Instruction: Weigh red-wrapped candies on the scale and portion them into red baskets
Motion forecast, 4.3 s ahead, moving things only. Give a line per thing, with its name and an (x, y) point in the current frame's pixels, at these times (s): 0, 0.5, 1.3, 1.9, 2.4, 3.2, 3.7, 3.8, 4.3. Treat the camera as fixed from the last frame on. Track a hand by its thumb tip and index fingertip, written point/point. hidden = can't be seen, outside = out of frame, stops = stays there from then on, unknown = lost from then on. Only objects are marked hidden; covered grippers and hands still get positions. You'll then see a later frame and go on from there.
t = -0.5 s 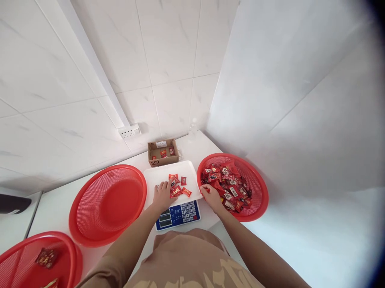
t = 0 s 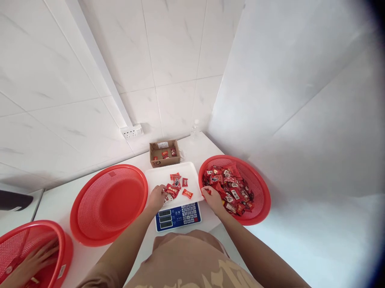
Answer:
white and red patterned packet: (167, 196) (135, 202) (124, 212) stops
small orange-red candy: (188, 194) (188, 194) (158, 208) (146, 197) (137, 190) stops
small orange-red candy: hidden hidden (169, 209) (178, 210) (155, 210) (144, 219) (144, 222) (145, 222) (145, 226)
bunch of red candies: (175, 183) (175, 183) (175, 183) (175, 183) (175, 183) (171, 184) (167, 188) (154, 187) (120, 204)
left hand: (168, 191)/(166, 189) (133, 195)/(133, 192) (159, 206)/(162, 204) (128, 207)/(129, 205) (143, 213)/(146, 205) (139, 218)/(140, 213) (137, 220)/(139, 215) (138, 221)/(140, 216) (139, 225)/(140, 221)
right hand: (203, 189)/(202, 191) (202, 190)/(200, 191) (159, 213)/(160, 209) (172, 213)/(173, 209) (143, 217)/(144, 212) (165, 187)/(167, 185) (163, 175)/(164, 177) (152, 173)/(150, 176) (165, 192)/(164, 183)

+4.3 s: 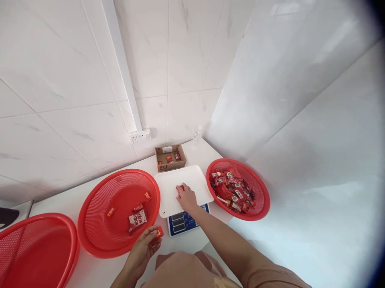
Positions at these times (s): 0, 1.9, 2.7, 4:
small orange-red candy: (159, 232) (191, 172) stops
dark red and white snack packet: hidden hidden (237, 187) (164, 231)
left hand: (158, 230)/(157, 226) (157, 222)/(148, 212) (170, 218)/(162, 208) (165, 221)/(164, 221)

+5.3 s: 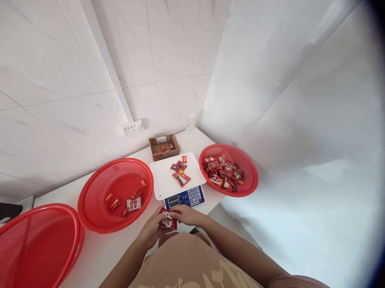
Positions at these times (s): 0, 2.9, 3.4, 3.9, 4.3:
red plastic basket: (116, 195) hidden (52, 248) stops
red plastic basket: (39, 248) hidden hidden (107, 196) (113, 202)
right hand: (170, 215)/(167, 218) (222, 199)/(221, 186) (224, 200)/(220, 186) (187, 185)/(187, 175) (182, 183)/(179, 173)

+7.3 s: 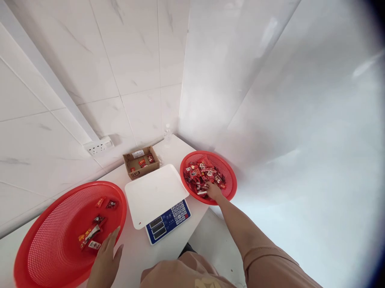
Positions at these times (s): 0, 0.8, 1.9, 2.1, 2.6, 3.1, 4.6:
red LOVE snack packet: hidden hidden (139, 214) (137, 223) (124, 257) (129, 257) (160, 218)
small dark red candy packet: hidden hidden hidden hidden (167, 192) (167, 192) (159, 188)
left hand: (120, 242)/(120, 229) (130, 239)/(126, 224) (135, 206)/(135, 203) (133, 215)/(134, 211) (122, 247)/(124, 239) (126, 249)/(131, 243) (138, 248)/(139, 244)
right hand: (207, 190)/(205, 183) (208, 179)/(211, 175) (161, 194)/(161, 187) (162, 192)/(162, 185) (167, 188)/(170, 184) (165, 191)/(166, 192) (160, 217)/(164, 220)

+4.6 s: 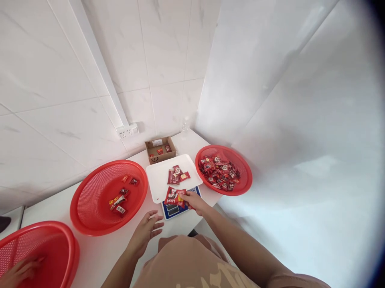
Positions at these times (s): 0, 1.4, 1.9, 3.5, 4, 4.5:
red plastic basket: (37, 258) (37, 258) (37, 258) (25, 269) (60, 234) (83, 211)
red plastic basket: (109, 198) (109, 198) (109, 198) (109, 198) (94, 212) (52, 254)
red LOVE snack packet: (175, 197) (169, 169) stops
left hand: (159, 213)/(158, 212) (158, 224)/(157, 224) (152, 222)/(151, 221) (83, 224)/(55, 222) unknown

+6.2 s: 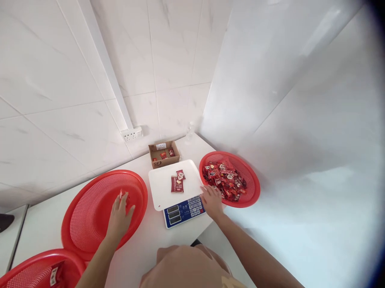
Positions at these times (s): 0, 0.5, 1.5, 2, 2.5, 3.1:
red plastic basket: (105, 214) (108, 216) (106, 218) (104, 213) (109, 207) (113, 210)
dark red square packet: (177, 185) (176, 182) (112, 205) stops
small dark red candy packet: (180, 175) (180, 175) (165, 180) (123, 208) stops
left hand: (132, 204)/(127, 194) (137, 230)/(139, 215) (135, 232)/(138, 216) (136, 230)/(139, 216) (139, 227)/(140, 214) (165, 207)/(162, 198)
right hand: (202, 194)/(200, 187) (179, 188)/(175, 187) (169, 182)/(165, 176) (211, 184)/(210, 179) (213, 183)/(214, 182) (214, 179)/(217, 174)

